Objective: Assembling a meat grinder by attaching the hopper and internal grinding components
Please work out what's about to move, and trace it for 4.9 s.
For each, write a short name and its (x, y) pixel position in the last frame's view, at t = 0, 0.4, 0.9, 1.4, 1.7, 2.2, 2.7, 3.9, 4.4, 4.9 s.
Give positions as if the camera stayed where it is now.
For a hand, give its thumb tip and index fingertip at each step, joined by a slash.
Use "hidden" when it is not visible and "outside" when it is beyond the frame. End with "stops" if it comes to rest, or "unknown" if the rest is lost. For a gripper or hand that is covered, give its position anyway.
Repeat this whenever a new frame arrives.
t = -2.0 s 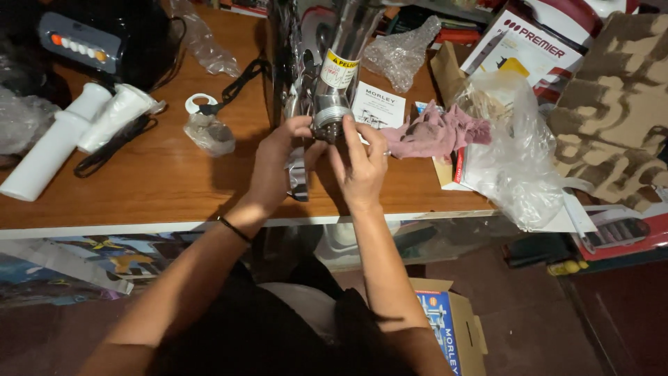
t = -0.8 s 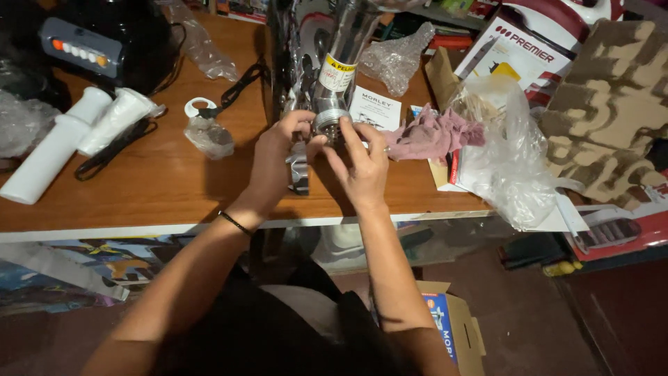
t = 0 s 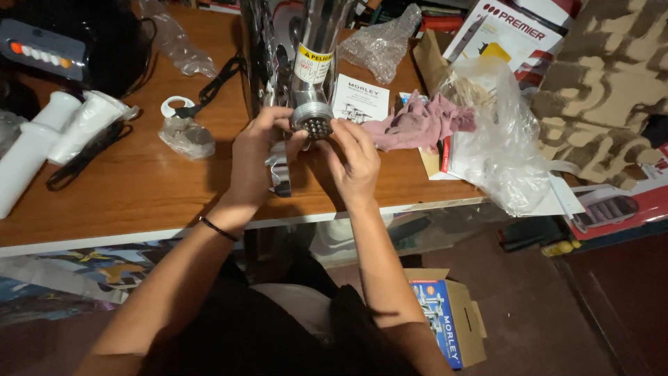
lobed metal locking ring: (279, 169) (278, 171) (279, 173) (282, 173) (283, 169) (285, 169) (285, 168) (296, 146) (300, 124) (293, 127)
right hand: (320, 141)/(332, 122) (320, 139)/(330, 125) (320, 139)/(328, 122) (322, 138)/(329, 119) (320, 139)/(334, 115) (322, 131)/(335, 110) (320, 133)/(332, 111) (307, 159)/(308, 163) (316, 130)/(312, 118) (303, 135)/(294, 116)

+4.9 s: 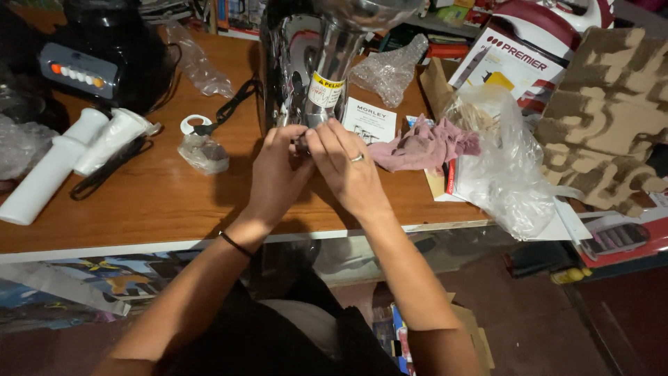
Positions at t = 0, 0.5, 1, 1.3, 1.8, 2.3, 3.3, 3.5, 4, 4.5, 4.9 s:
lobed metal locking ring: (305, 143) (311, 144) (315, 143) (317, 142) (320, 148) (320, 145) stops
left hand: (315, 159)/(305, 130) (318, 158)/(306, 130) (315, 152)/(308, 130) (315, 152)/(309, 132) (314, 142)/(310, 134) (306, 135)/(308, 131) (320, 146)/(310, 130) (318, 144)/(309, 131) (323, 151)/(311, 131) (314, 151)/(310, 128) (313, 145)/(307, 127)
right hand: (314, 151)/(306, 133) (316, 145)/(311, 133) (334, 155)/(326, 129) (332, 150)/(328, 128) (307, 161)/(333, 124) (317, 165)/(341, 127) (319, 170)/(346, 137) (312, 178)/(349, 137) (325, 172)/(341, 136) (326, 171)/(358, 130) (317, 178)/(353, 136)

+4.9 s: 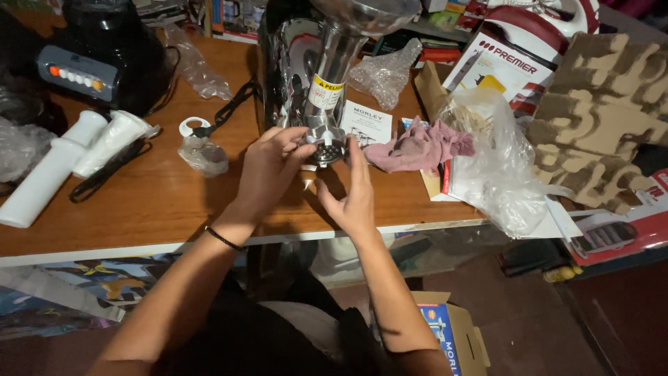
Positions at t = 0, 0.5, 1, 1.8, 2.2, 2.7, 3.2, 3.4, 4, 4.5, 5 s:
left hand: (314, 147)/(308, 130) (314, 149)/(306, 134) (317, 161)/(309, 138) (320, 158)/(309, 125) (321, 159)/(307, 124) (322, 159)/(311, 95) (322, 161)/(310, 91) (325, 163)/(310, 97) (324, 161)/(304, 95) (321, 167)/(296, 106) (317, 161)/(297, 103)
right hand: (318, 180)/(353, 139) (313, 164)/(347, 132) (315, 169)/(336, 123) (324, 160)/(355, 140) (324, 161)/(335, 136) (318, 168)/(352, 139) (322, 173)/(338, 141) (323, 167)/(324, 142) (322, 166)/(337, 128) (325, 178)/(337, 135) (318, 152)/(347, 123)

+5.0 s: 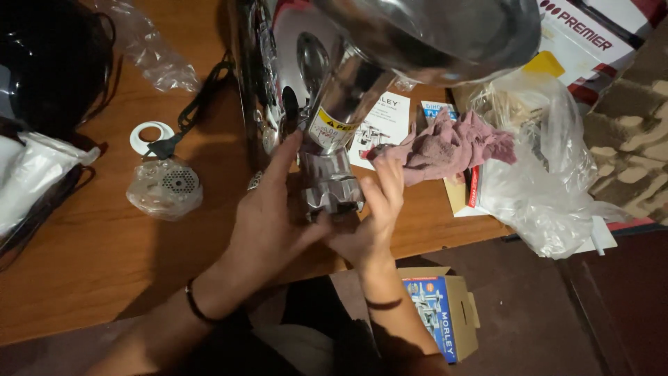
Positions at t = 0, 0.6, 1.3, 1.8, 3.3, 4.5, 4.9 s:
left hand: (325, 217)/(295, 138) (327, 217)/(294, 139) (327, 216)/(293, 138) (328, 214)/(295, 137) (314, 213)/(312, 182) (314, 222)/(296, 175) (405, 138)/(386, 55)
right hand: (326, 208)/(368, 180) (328, 239)/(383, 192) (363, 238)/(403, 199) (335, 219)/(385, 185) (308, 213)/(359, 172) (336, 245)/(394, 158) (425, 118)/(510, 4)

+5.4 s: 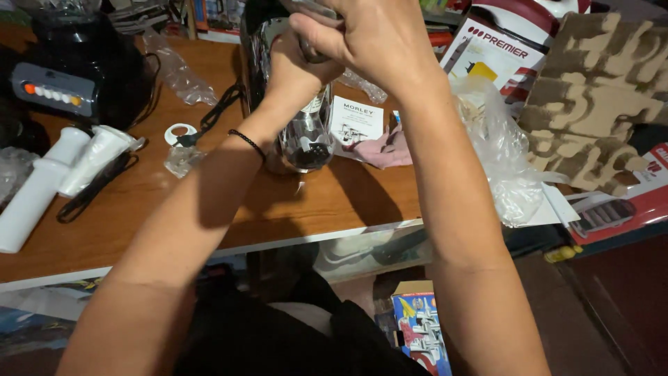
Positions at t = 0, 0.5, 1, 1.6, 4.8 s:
small plastic bag of grinding discs: (182, 160) (190, 166) (197, 172) (216, 189) (185, 174)
left hand: (345, 53)/(334, 39) (321, 73)/(293, 50) (201, 183)/(196, 177) (173, 174)/(155, 159) (27, 187)/outside

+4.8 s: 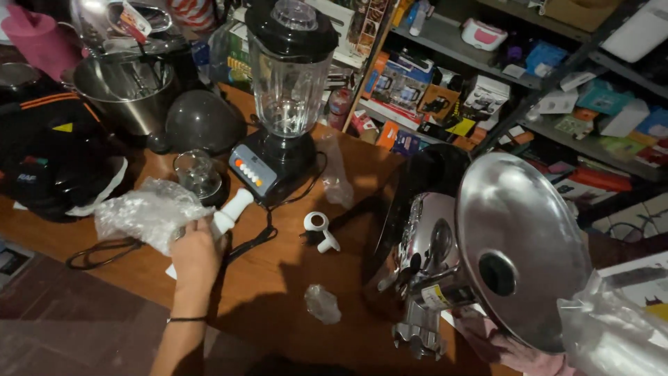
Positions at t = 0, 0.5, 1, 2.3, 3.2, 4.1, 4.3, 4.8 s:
white plastic food pusher: (221, 221) (290, 182) (496, 107) (522, 255) (523, 265) stops
white funnel attachment in plastic wrap: hidden hidden outside outside outside (330, 315) (318, 325) (306, 320)
left hand: (225, 237)/(204, 222) (304, 214)/(299, 185) (500, 184)/(523, 132) (516, 282)/(541, 243) (358, 265)/(381, 270) (303, 332)/(312, 296) (293, 342)/(302, 306) (295, 343)/(294, 316)

